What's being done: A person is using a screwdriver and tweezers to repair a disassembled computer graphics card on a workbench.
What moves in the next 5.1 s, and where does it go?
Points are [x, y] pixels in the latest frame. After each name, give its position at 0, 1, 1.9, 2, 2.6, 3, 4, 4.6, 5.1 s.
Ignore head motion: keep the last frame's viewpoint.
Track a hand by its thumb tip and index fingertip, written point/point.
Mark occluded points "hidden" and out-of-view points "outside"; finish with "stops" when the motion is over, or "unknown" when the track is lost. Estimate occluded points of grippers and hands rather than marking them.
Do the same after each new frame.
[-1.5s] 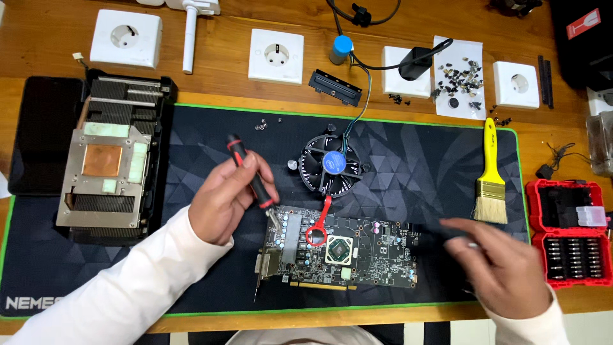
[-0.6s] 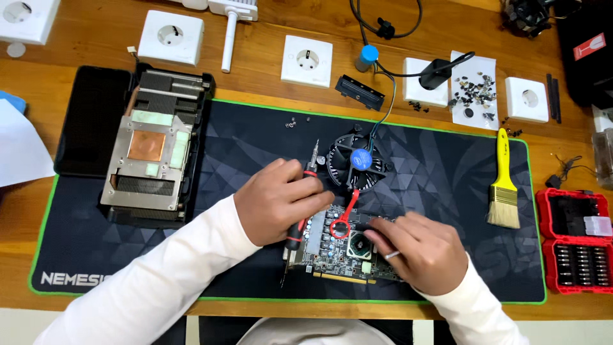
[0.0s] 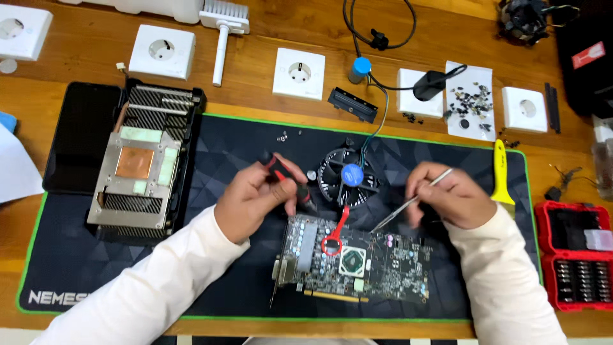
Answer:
red and black screwdriver: [291, 185] [310, 189] [311, 193] [309, 190] [309, 191] [310, 194] [311, 198] [313, 204] [314, 204]
thin metal tweezers: [412, 200] [377, 216] stops
left hand: [291, 181]/[301, 177] [319, 199]/[317, 187] [318, 205]/[315, 194] [317, 201]/[315, 193] [318, 202]/[314, 194] [319, 208]/[316, 195] [320, 211]/[316, 201] [323, 220]/[320, 199] [324, 221]/[320, 203]
right hand: [418, 191]/[407, 195] [390, 212]/[382, 214] [390, 217]/[377, 219] stops

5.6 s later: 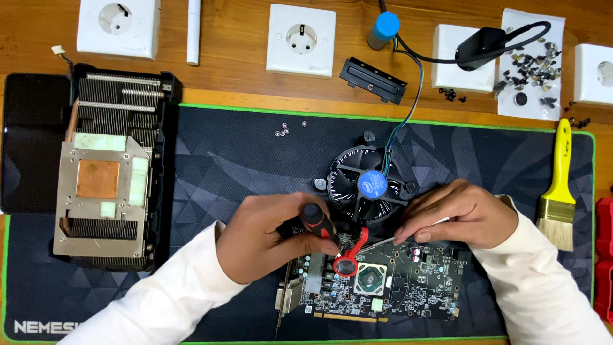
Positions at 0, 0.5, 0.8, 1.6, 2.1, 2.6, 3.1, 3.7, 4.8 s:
red and black screwdriver: [321, 228] [320, 227] [320, 227] [311, 208] [268, 207] [260, 235] [261, 236] [288, 207] [283, 192]
thin metal tweezers: [398, 237] [399, 237] [399, 237] [400, 234] [562, 249] [471, 271] [468, 273] [451, 188] [416, 172]
graphics card circuit board: [369, 280] [369, 280] [369, 280] [369, 280] [369, 280] [375, 280] [375, 286] [380, 310] [380, 310]
left hand: [333, 249]/[325, 228] [332, 248]/[322, 229] [331, 249]/[322, 227] [322, 224]/[308, 214] [284, 224]/[281, 212] [291, 285]/[297, 214] [291, 284]/[295, 227] [321, 217]/[318, 181] [307, 191]/[312, 179]
right hand: [416, 239]/[397, 237] [418, 241]/[396, 238] [416, 240]/[396, 237] [416, 234]/[399, 232] [575, 219]/[556, 255] [447, 320]/[467, 231] [444, 319]/[463, 234] [431, 203]/[433, 178] [405, 177]/[402, 171]

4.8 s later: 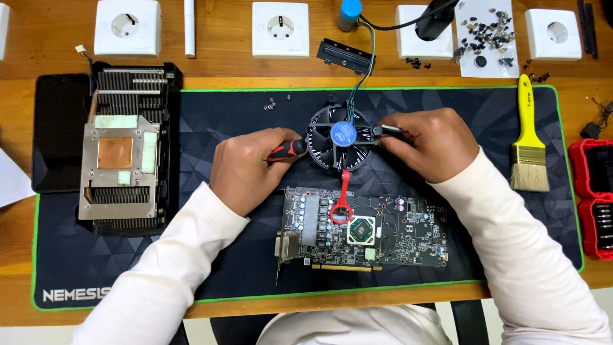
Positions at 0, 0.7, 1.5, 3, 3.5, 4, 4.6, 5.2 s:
red and black screwdriver: [275, 152] [272, 152] [309, 195] [313, 193] [312, 192] [312, 192] [230, 179] [272, 165]
thin metal tweezers: [392, 128] [391, 129] [354, 214] [344, 219] [343, 219] [381, 192] [478, 150] [395, 176]
left hand: [295, 151]/[299, 139] [298, 148]/[301, 136] [344, 191]/[348, 171] [344, 183]/[350, 178] [345, 183]/[351, 177] [345, 180]/[352, 171] [249, 165]/[256, 171] [284, 172]/[279, 162]
right hand: [383, 135]/[380, 129] [383, 134]/[379, 130] [354, 224]/[370, 211] [346, 222]/[354, 214] [345, 222]/[352, 214] [359, 203]/[387, 201] [486, 124]/[444, 158] [400, 177]/[395, 177]

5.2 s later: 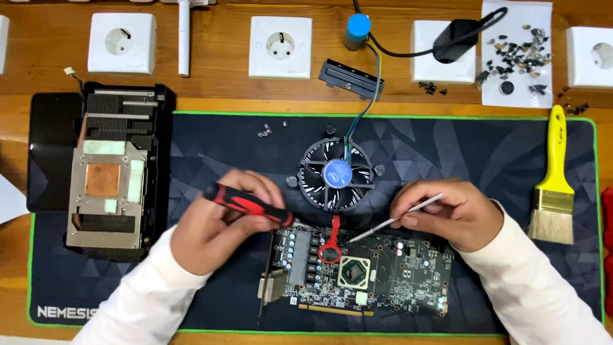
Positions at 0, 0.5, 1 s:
red and black screwdriver: [257, 208] [292, 197] [296, 206]
thin metal tweezers: [396, 218] [384, 218] [382, 222]
left hand: [269, 217]/[266, 204] [307, 214]/[297, 205] [310, 224]/[308, 208]
right hand: [400, 221]/[396, 219] [394, 218]/[385, 218] [390, 223]/[378, 224]

